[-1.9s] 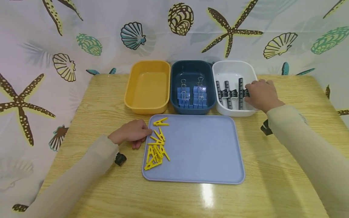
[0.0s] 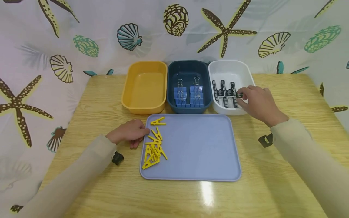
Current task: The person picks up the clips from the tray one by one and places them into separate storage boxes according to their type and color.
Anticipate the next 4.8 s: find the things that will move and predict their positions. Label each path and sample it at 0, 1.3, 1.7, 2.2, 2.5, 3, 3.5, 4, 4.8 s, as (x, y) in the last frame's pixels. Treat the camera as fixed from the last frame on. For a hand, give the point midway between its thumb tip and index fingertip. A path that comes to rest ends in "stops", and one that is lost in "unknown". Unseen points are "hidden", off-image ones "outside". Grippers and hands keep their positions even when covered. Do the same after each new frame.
yellow clothespin: (158, 122) (158, 122) (160, 122) (165, 125) hidden hidden hidden hidden hidden
left hand: (148, 136) (159, 123) (161, 123) (165, 122) (168, 122) (169, 122) (169, 121) (170, 117) (168, 111)
right hand: (236, 98) (230, 118) (228, 120) stops

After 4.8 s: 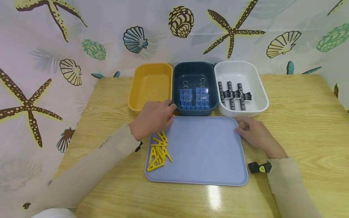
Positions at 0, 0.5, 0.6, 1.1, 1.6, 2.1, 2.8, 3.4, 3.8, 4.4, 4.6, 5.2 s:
left hand: (173, 113) (171, 109) (170, 108) (167, 108) (165, 106) (163, 105) (163, 102) (161, 100) (159, 100) (155, 99) (154, 99) (151, 99)

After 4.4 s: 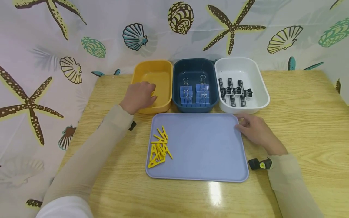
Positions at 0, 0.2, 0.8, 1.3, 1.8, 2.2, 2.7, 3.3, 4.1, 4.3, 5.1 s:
left hand: (155, 96) (154, 96) (151, 97) (150, 96) (149, 97) (148, 97) (148, 97) (147, 97) (146, 98) stops

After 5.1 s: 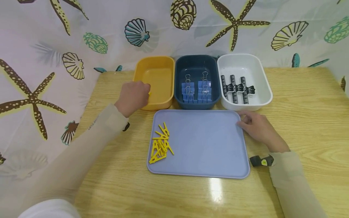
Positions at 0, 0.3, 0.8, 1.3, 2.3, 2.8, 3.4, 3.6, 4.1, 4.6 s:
left hand: (148, 96) (149, 98) (152, 101) (154, 105) (157, 111) (161, 115) (165, 127) stops

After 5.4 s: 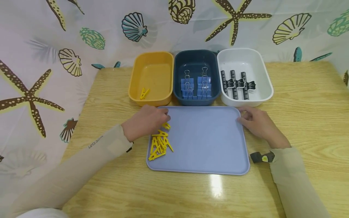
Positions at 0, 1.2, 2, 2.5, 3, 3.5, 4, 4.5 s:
yellow clothespin: (166, 126) (165, 120) (164, 113) (164, 109) (163, 104) (162, 99) (161, 95) (159, 92)
left hand: (164, 126) (163, 117) (163, 112) (162, 108) (160, 104) (160, 101) (160, 98) (159, 95)

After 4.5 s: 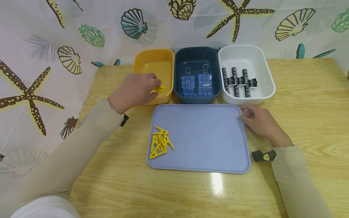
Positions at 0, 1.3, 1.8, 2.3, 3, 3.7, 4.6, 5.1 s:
yellow clothespin: (159, 90) (155, 80) (154, 79) (153, 77) (151, 77) (151, 79) (152, 81) (152, 83)
left hand: (159, 93) (153, 85) (153, 83) (155, 78) (154, 80) (154, 81) (154, 83) (154, 84)

